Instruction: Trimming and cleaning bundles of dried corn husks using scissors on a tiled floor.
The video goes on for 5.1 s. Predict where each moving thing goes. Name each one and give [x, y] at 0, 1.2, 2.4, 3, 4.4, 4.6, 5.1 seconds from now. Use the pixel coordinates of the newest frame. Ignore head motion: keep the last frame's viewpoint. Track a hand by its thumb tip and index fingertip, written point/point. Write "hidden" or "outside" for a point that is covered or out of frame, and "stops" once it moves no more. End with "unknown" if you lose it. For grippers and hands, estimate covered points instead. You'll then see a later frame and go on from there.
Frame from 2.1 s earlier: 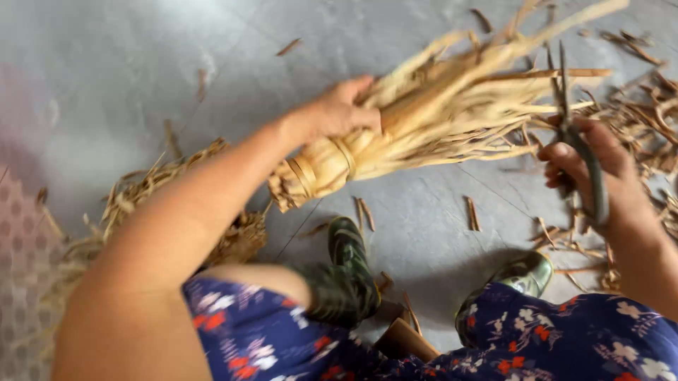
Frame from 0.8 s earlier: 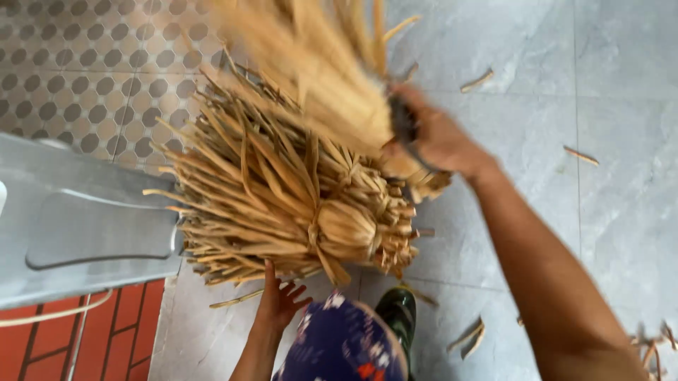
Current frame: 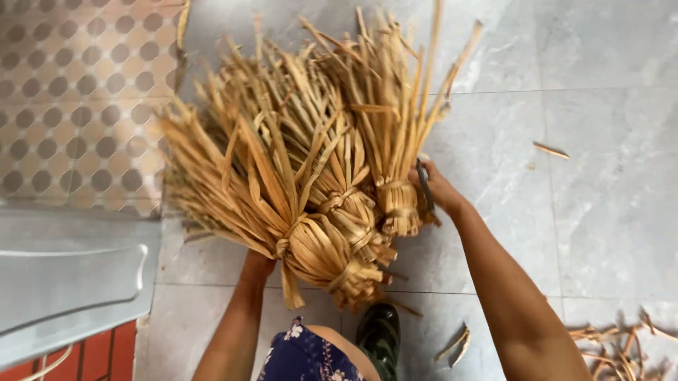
black-handled scissors: [424, 185] hidden outside outside outside outside outside
slim tied husk bundle: [392, 127] [515, 355] outside [643, 365] [593, 332] [594, 332] [667, 336]
thick husk bundle with knotted tie: [254, 201] outside stops
thick greenish husk bundle: [312, 153] outside stops
left hand: [292, 204]/[298, 211] [656, 317]/[668, 251] [525, 347]/[588, 325] [565, 363]/[579, 303] [523, 318]/[521, 311] [525, 318]/[522, 312] [606, 351]/[578, 325]
right hand: [407, 174]/[414, 166] [442, 347]/[429, 340] outside outside outside outside outside

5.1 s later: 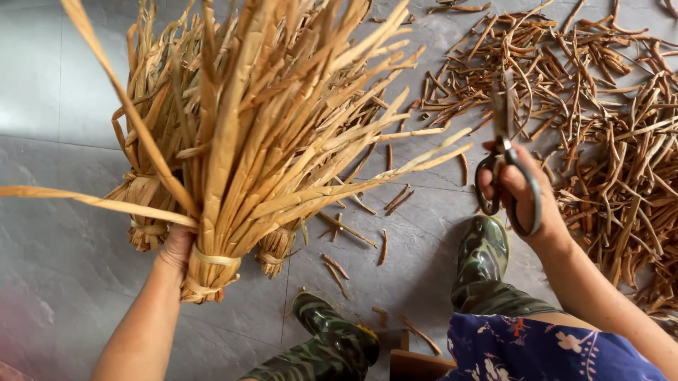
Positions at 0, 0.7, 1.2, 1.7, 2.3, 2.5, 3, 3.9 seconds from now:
black-handled scissors: [504, 151] [441, 149] [449, 150] [470, 135] [474, 129] [530, 119] [496, 183] [498, 207]
slim tied husk bundle: [249, 159] [255, 170] [246, 170] [227, 167] [235, 167] [225, 155] [185, 141] [404, 223]
left hand: [204, 222]/[231, 214] [178, 215]/[210, 202] [175, 218]/[213, 211] [158, 204]/[209, 201] [157, 210]/[210, 204] [151, 210]/[203, 196] [173, 177]/[212, 154] [348, 292]/[370, 255]
right hand: [507, 169]/[487, 148] [453, 156]/[426, 152] [454, 164]/[435, 152] [477, 147]/[457, 140] [474, 142]/[464, 134] [528, 131]/[513, 126] [503, 182]/[483, 182] [481, 189]/[484, 181]

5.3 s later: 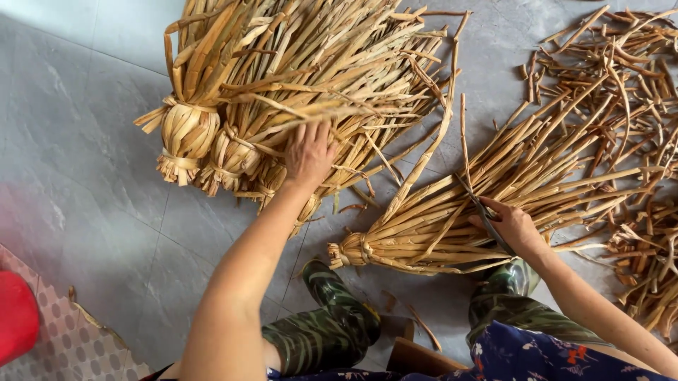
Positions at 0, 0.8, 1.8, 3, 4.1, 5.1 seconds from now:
black-handled scissors: [485, 214] [470, 209] [443, 177] [493, 186] [516, 202] [489, 212]
thick greenish husk bundle: [281, 85] [279, 94] [322, 87] [323, 102] [408, 136] [420, 146]
left hand: [337, 148]/[327, 129] [313, 138]/[274, 77] [317, 107]/[310, 103] [297, 189]/[264, 130] [374, 188]/[336, 159] [379, 198]/[347, 168]
right hand: [472, 218]/[479, 198] [458, 215]/[464, 192] [443, 174]/[432, 172] [489, 183]/[483, 184] [496, 194]/[503, 164] [478, 226]/[492, 193]

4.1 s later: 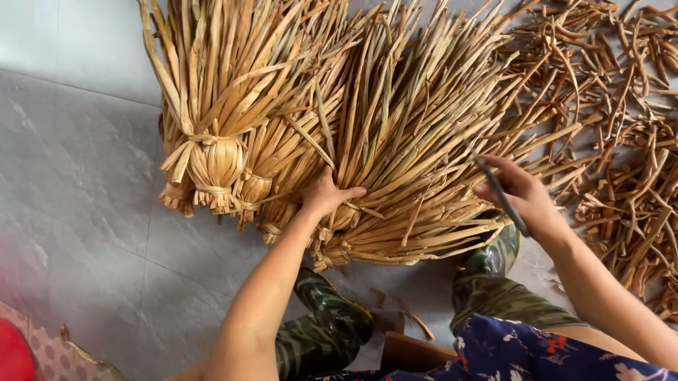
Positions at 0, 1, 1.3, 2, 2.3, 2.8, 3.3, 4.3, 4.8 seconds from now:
black-handled scissors: [498, 194] [475, 206] [513, 200] [502, 189] [543, 216] [430, 200] [458, 214] [477, 218] [468, 166]
thick husk bundle with knotted tie: [222, 85] [222, 85] [222, 85] [222, 85] [222, 85] [222, 85] [237, 88] [353, 86] [379, 89]
thick greenish husk bundle: [392, 138] [404, 144] [401, 140] [428, 154] [418, 169] [406, 198] [437, 172] stops
left hand: [364, 191]/[326, 165] [369, 200]/[336, 173] [372, 203]/[340, 180] [382, 221]/[358, 199] [364, 220]/[350, 196] [373, 244]/[369, 202] [271, 158]/[210, 116] [328, 167]/[329, 144] [333, 172]/[329, 144]
right hand: [478, 187]/[483, 159] [465, 220]/[476, 188] [501, 207]/[510, 181] [488, 197]/[504, 175] [524, 211]/[537, 182] [432, 222]/[428, 181] [452, 232]/[459, 198] [466, 235]/[476, 199] [465, 180]/[453, 165]

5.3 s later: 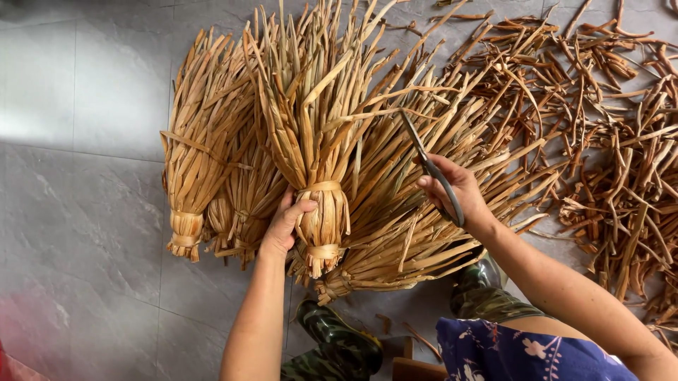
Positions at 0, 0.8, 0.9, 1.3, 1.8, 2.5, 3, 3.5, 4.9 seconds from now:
black-handled scissors: [429, 167] [441, 142] [449, 145] [482, 132] [518, 132] [581, 158] [483, 195] [482, 197] [478, 188]
thick husk bundle with knotted tie: [315, 132] [317, 148] [318, 150] [325, 155] [332, 154] [352, 128] [358, 135] [356, 143] [363, 146]
left hand: [312, 204]/[308, 176] [303, 218]/[302, 183] [303, 218]/[301, 183] [301, 225]/[301, 186] [307, 225]/[304, 184] [327, 206]/[305, 165] [328, 211]/[310, 177] [327, 212]/[315, 179] [329, 215]/[323, 184]
right hand: [420, 177]/[415, 162] [437, 142]/[424, 144] [444, 150]/[433, 147] [473, 138]/[472, 127] [493, 137]/[495, 129] [551, 179]/[566, 151] [473, 210]/[475, 183] [469, 218]/[476, 186] [465, 202]/[469, 181]

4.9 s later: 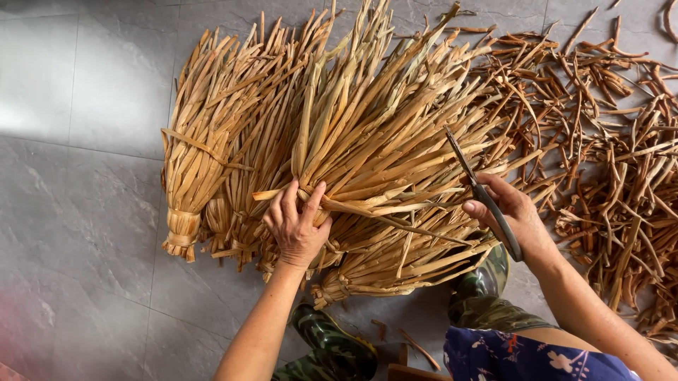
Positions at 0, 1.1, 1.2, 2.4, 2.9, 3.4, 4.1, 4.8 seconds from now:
black-handled scissors: [480, 193] [514, 108] [511, 110] [533, 148] [525, 157] [524, 160] [528, 161] [544, 177]
thick husk bundle with knotted tie: [366, 148] [388, 185] [388, 185] [391, 186] [388, 185] [386, 188] [385, 189] [434, 226]
left hand: [326, 215]/[322, 184] [331, 234]/[341, 221] [332, 235]/[343, 223] [335, 237]/[344, 228] [332, 238]/[344, 230] [329, 238]/[343, 231] [331, 241]/[341, 233] [372, 280]/[391, 267]
right hand: [466, 206]/[470, 184] [501, 111]/[503, 101] [500, 108]/[496, 107] [511, 152]/[519, 126] [514, 166]/[517, 148] [515, 170]/[518, 148] [514, 163]/[515, 144] [541, 155]/[535, 137]

